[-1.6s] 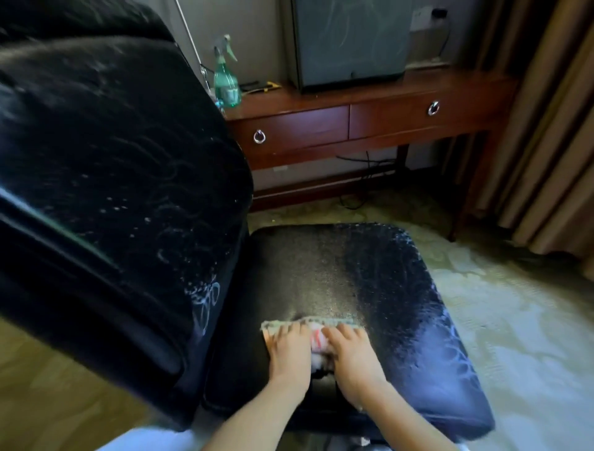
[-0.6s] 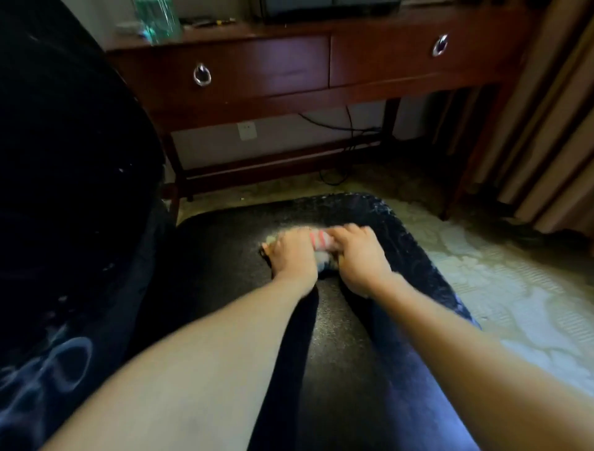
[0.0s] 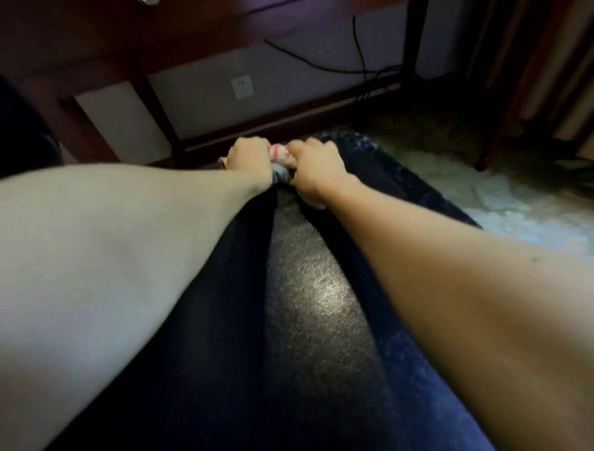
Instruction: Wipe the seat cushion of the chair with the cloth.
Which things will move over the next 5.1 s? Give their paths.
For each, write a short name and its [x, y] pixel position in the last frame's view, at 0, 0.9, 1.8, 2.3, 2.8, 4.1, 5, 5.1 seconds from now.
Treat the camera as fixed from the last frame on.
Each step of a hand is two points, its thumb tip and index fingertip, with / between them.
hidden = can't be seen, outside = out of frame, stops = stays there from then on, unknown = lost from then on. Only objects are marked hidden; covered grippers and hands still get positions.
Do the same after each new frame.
pink-striped cleaning cloth: [280, 162] [336, 404] outside [546, 265] [560, 343] outside outside outside
black leather swivel chair: [269, 288] [181, 229] [131, 258] [272, 213] [260, 211] [83, 316] [83, 371] [83, 371]
left hand: [264, 162]/[265, 158] [313, 399]/[323, 366] outside [522, 247]/[525, 233] [593, 390]/[551, 306] outside outside outside
right hand: [293, 168]/[291, 146] outside/[353, 418] outside outside/[574, 264] outside outside outside outside

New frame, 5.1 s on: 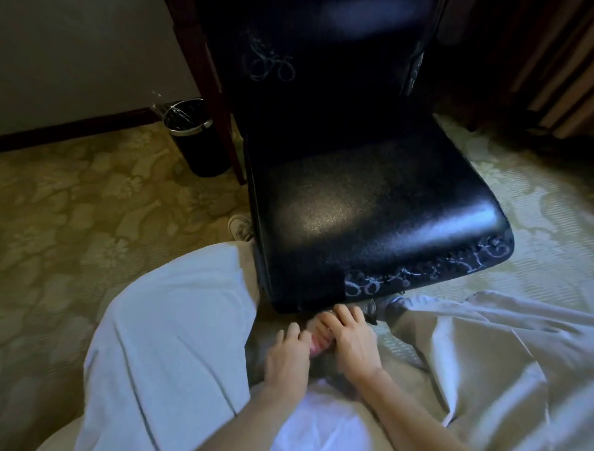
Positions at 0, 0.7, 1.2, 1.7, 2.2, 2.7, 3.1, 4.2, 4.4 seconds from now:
pink-striped cleaning cloth: [319, 337] [319, 312] [339, 320] [377, 284] [320, 299] [445, 256] [510, 247] [508, 257] [530, 240]
black leather swivel chair: [343, 153] [343, 153] [348, 160] [357, 156] [365, 155] [396, 154] [405, 143] [429, 140] [429, 140]
left hand: [299, 347]/[303, 332] [303, 337]/[306, 311] [320, 345]/[328, 325] [366, 298]/[372, 272] [314, 315]/[317, 288] [425, 261]/[436, 246] [491, 249]/[508, 236] [508, 246]/[505, 243] [519, 226]/[529, 225]
right hand: [333, 349]/[323, 322] [334, 316]/[326, 297] [354, 325]/[346, 309] [382, 306]/[389, 272] [322, 322]/[331, 287] [450, 283]/[465, 249] [507, 270]/[527, 246] [500, 278]/[524, 254] [526, 259]/[542, 238]

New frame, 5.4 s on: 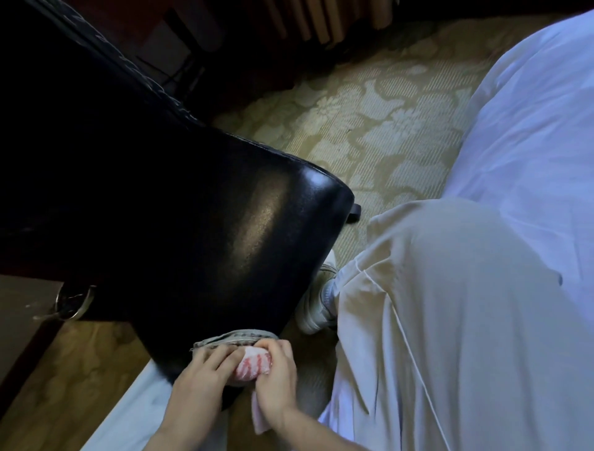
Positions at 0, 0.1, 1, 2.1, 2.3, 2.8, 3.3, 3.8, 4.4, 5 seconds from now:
pink-striped cleaning cloth: [251, 360] [257, 337] [289, 236] [254, 267] [289, 244] [278, 266] [302, 204] [301, 158] [281, 281] [284, 297]
black leather swivel chair: [172, 219] [172, 219] [164, 211] [165, 177] [176, 182] [199, 179] [209, 177] stops
left hand: [226, 405]/[241, 361] [238, 352]/[250, 329] [278, 243]/[286, 229] [229, 291]/[242, 264] [286, 257]/[278, 229] [263, 264]/[273, 251] [285, 195]/[298, 189] [290, 155]/[297, 139] [280, 295]/[281, 268] [268, 298]/[281, 283]
right hand: [268, 371]/[249, 352] [271, 346]/[256, 323] [306, 247]/[296, 223] [277, 266]/[254, 246] [305, 255]/[287, 231] [298, 278]/[279, 255] [309, 219]/[297, 197] [304, 169]/[297, 155] [293, 297]/[282, 270] [287, 303]/[281, 288]

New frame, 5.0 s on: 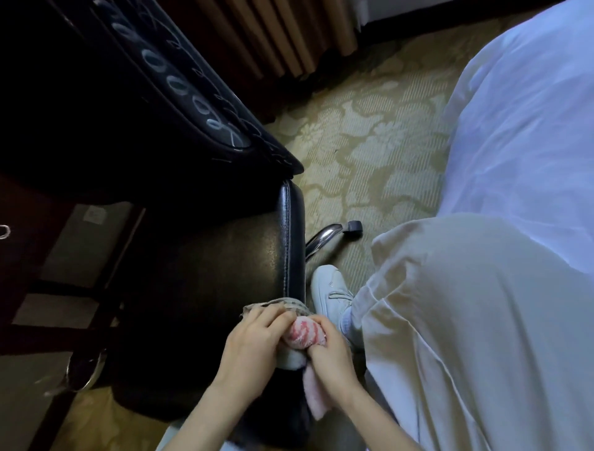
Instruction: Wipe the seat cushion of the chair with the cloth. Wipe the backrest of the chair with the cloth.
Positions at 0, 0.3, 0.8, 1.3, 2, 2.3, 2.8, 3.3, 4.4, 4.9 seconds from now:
pink-striped cleaning cloth: [302, 334] [304, 229] [297, 215] [298, 361] outside [305, 445] [298, 449] [236, 302] [270, 280] [265, 384]
left hand: [286, 339]/[296, 319] [284, 229]/[299, 213] [281, 214]/[291, 196] [280, 371]/[292, 351] outside outside outside [216, 333]/[210, 321] [258, 308]/[258, 295] unknown
right hand: [305, 339]/[297, 324] [307, 238]/[301, 225] [304, 225]/[296, 210] [307, 370]/[297, 347] outside/[294, 444] outside/[296, 445] outside/[291, 437] [263, 300]/[235, 278] [285, 272]/[269, 258] [277, 369]/[260, 355]

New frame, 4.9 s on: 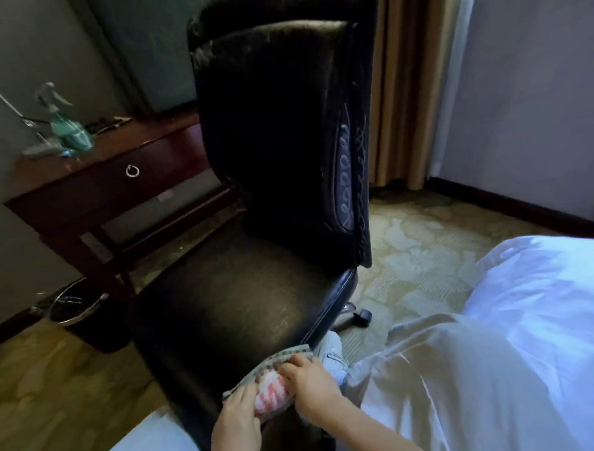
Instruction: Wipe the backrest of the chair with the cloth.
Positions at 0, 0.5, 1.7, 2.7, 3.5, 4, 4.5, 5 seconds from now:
pink-striped cleaning cloth: [272, 387] [268, 330] [329, 183] [334, 185] [329, 118] [339, 217] [333, 98] [341, 205]
right hand: [288, 379]/[276, 362] [293, 332]/[275, 309] [345, 198]/[334, 175] [342, 204]/[335, 177] [345, 135]/[333, 106] [347, 224]/[337, 203] [347, 100]/[337, 77] [351, 210]/[341, 191]

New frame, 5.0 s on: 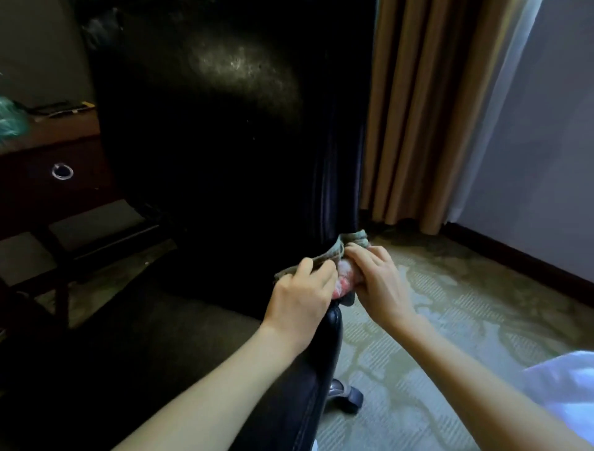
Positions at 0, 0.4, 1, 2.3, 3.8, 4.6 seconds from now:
pink-striped cleaning cloth: [344, 272] [336, 290] [333, 298] [332, 298] outside outside
left hand: [317, 286]/[326, 276] [307, 322]/[318, 301] [314, 303]/[326, 285] [313, 319]/[320, 303] outside outside
right hand: [358, 279]/[346, 249] [348, 286]/[341, 278] [347, 303]/[340, 291] [346, 306]/[336, 285] outside outside

